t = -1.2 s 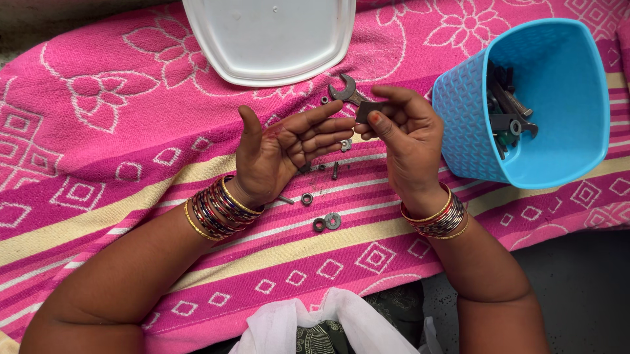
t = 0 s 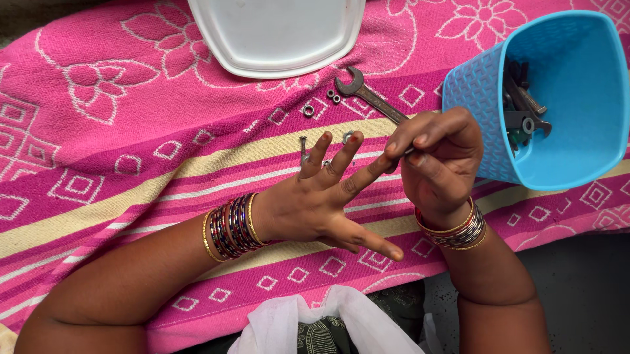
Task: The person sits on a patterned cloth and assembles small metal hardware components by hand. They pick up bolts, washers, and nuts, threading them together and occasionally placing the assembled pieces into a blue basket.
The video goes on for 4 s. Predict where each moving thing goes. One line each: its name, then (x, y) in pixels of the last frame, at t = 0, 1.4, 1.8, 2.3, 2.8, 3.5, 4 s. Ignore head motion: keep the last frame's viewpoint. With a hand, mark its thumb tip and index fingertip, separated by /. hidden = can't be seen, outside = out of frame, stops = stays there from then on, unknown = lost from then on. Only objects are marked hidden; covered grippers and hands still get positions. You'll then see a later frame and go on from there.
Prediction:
small dark flat metal plate: (393, 163) (384, 147) (339, 146) (317, 129) (327, 140) (328, 143) (334, 144)
left hand: (361, 254)/(403, 250) (359, 199)/(371, 173) (337, 155)/(326, 134) (311, 130)/(309, 129) (326, 143)/(319, 141) stops
right hand: (417, 155)/(426, 140) (405, 143)/(400, 131) (355, 153)/(357, 135) (309, 230)/(288, 164) (321, 310)/(307, 281) (326, 312)/(297, 279) (316, 193)/(298, 155)

